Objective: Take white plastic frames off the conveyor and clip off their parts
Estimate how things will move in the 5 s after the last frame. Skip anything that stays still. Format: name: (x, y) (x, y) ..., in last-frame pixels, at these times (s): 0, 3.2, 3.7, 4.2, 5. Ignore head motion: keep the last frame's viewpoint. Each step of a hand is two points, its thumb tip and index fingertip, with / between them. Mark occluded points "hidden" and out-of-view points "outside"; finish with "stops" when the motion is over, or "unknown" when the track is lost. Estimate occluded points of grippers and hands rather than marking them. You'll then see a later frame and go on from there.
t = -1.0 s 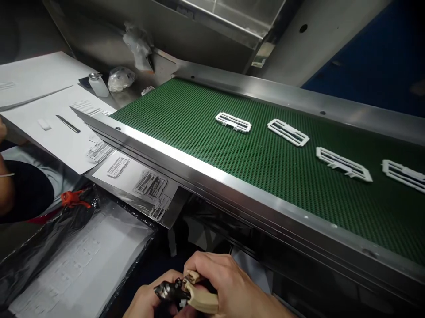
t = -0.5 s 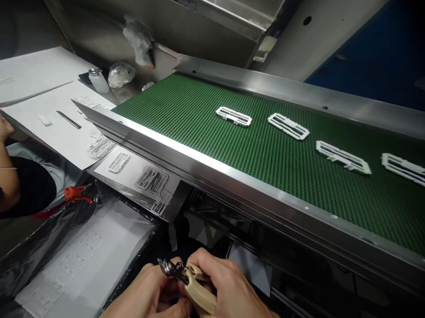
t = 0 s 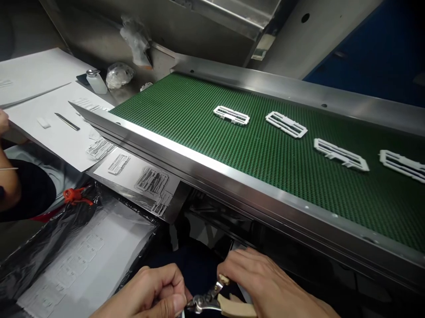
beige-handled cutting pliers: (216, 304) (212, 270) (209, 268) (222, 249) (208, 272)
white slotted plastic frame: hidden hidden hidden (180, 283) (178, 271)
right hand: (252, 314)/(221, 288) (225, 267)/(220, 266) (225, 266)/(222, 269) (218, 253)/(222, 257) (204, 289)/(209, 280)

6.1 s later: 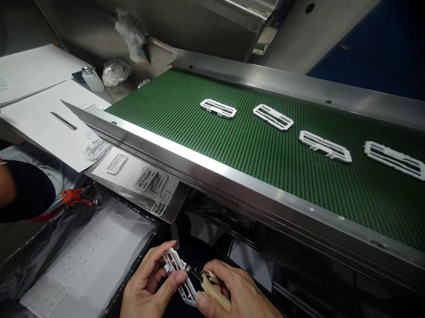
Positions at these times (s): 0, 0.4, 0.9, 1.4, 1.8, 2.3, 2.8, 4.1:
beige-handled cutting pliers: (206, 281) (201, 283) (200, 281) (197, 281) (195, 275) (209, 255) (203, 281) (201, 289)
white slotted plastic frame: (181, 276) (176, 277) (175, 277) (175, 271) (172, 268) (177, 259) (178, 260) (180, 270)
left hand: (184, 267)/(173, 245) (178, 268)/(168, 244) (177, 266)/(168, 245) (176, 263)/(167, 246) (174, 261)/(163, 250) (171, 253)/(168, 245) (166, 251)/(167, 257) (166, 262)/(167, 278)
right hand: (196, 297)/(210, 295) (192, 296)/(208, 302) (194, 301)/(202, 290) (190, 301)/(204, 291) (185, 284)/(203, 299) (190, 267)/(197, 268) (206, 268)/(200, 272) (209, 270)/(202, 278)

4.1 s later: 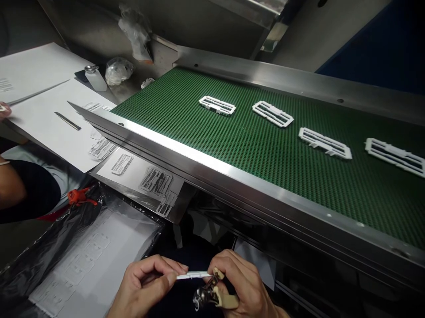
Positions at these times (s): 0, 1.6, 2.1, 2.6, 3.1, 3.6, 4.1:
beige-handled cutting pliers: (213, 295) hidden hidden (220, 249) (221, 293) (214, 307) (215, 307)
white slotted plastic frame: (191, 276) (180, 264) (179, 273) (178, 281) outside outside outside
left hand: (177, 267)/(178, 283) (177, 269)/(183, 223) unknown

